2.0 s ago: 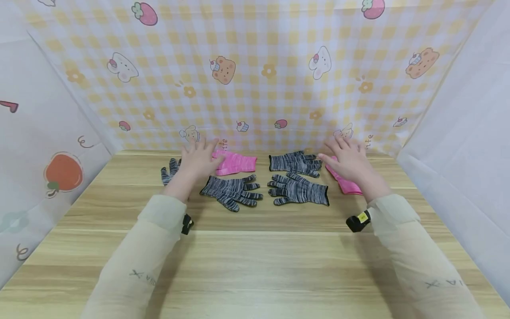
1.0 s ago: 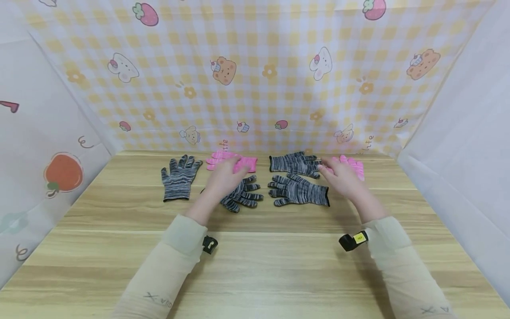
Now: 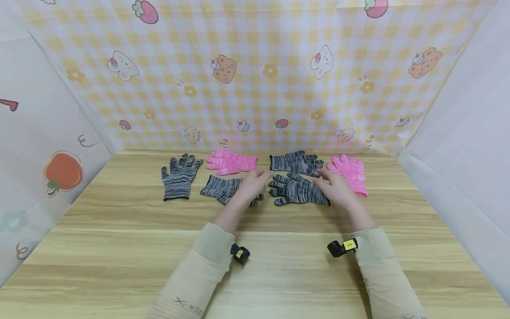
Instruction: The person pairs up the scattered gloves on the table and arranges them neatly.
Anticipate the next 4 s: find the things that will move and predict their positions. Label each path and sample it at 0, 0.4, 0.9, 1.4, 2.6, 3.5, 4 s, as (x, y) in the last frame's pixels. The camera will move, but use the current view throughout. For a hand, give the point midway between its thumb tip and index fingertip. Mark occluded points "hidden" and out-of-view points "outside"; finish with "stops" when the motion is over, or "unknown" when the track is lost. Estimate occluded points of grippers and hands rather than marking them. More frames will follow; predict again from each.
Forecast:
left hand: (266, 171) (271, 176) (271, 178) (271, 179) (276, 182) (277, 182) (275, 178)
right hand: (314, 173) (313, 177) (312, 181) stops

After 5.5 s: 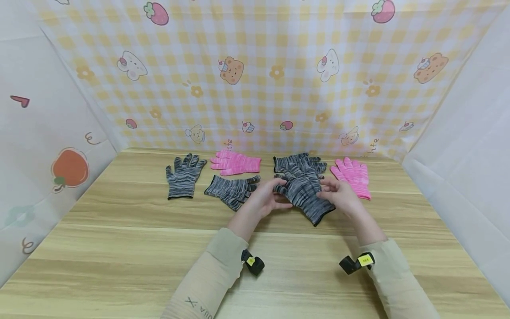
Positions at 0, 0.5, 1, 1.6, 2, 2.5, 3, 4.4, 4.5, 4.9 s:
grey striped knit glove: (305, 195) (307, 200) (310, 206) (314, 216) (317, 222) (317, 225) (317, 229) stops
left hand: (279, 179) (280, 180) (285, 182) (292, 190) (292, 190) (295, 190) (296, 195) (299, 204) (300, 208) (302, 222)
right hand: (316, 188) (321, 193) (324, 202) (330, 213) (332, 220) (331, 224) (331, 229) (338, 225) (335, 225) (326, 226)

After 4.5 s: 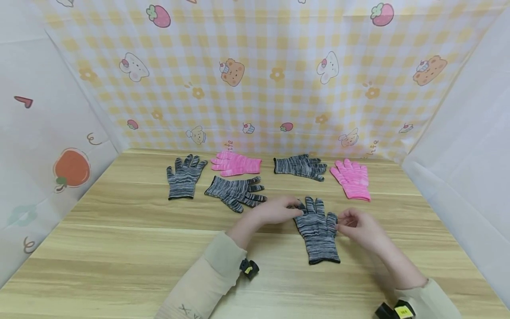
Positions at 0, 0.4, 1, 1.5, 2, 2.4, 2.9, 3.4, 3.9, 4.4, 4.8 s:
left hand: (300, 209) (302, 223) (300, 226) (301, 226) (301, 217) (296, 204) (283, 190) (266, 178) (247, 168) (230, 164) (220, 162)
right hand: (335, 226) (325, 227) (322, 234) (322, 234) (322, 226) (324, 215) (321, 207) (311, 194) (300, 179) (288, 168) (279, 168)

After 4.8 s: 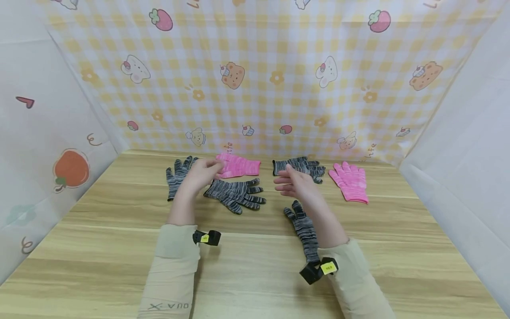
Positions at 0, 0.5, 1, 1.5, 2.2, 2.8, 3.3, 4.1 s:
left hand: (220, 163) (213, 165) (212, 169) (212, 171) (210, 173) (209, 176) (210, 176) (212, 182)
right hand: (279, 170) (274, 177) (270, 184) (269, 187) (269, 189) (265, 190) stops

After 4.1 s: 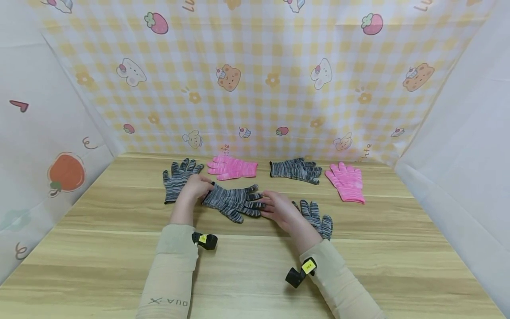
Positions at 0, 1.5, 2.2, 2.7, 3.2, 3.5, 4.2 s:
grey striped knit glove: (232, 201) (231, 201) (232, 201) (235, 200) (238, 197) (241, 195) (247, 195)
left hand: (209, 184) (212, 184) (216, 177) (219, 176) (222, 173) (224, 172) (233, 176)
right hand: (260, 193) (260, 194) (263, 191) (264, 190) (268, 190) (270, 190) (275, 195)

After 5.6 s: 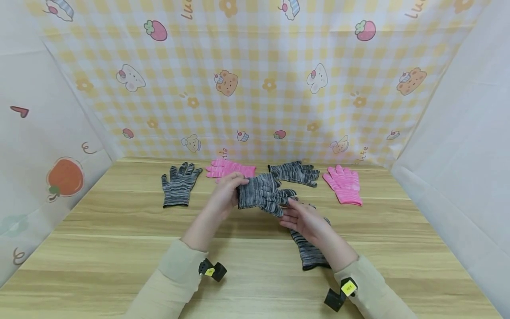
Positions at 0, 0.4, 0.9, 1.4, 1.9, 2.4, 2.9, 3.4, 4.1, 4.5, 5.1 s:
grey striped knit glove: (265, 193) (271, 197) (278, 203) (288, 212) (291, 217) (295, 221) (299, 223) (304, 223) (311, 227) stops
left hand: (243, 181) (247, 185) (261, 191) (272, 200) (277, 204) (278, 208) (283, 212) (287, 216) (294, 223) (293, 221) (286, 220)
right hand: (283, 203) (290, 207) (301, 208) (299, 204) (304, 209) (305, 212) (309, 213) (315, 207) stops

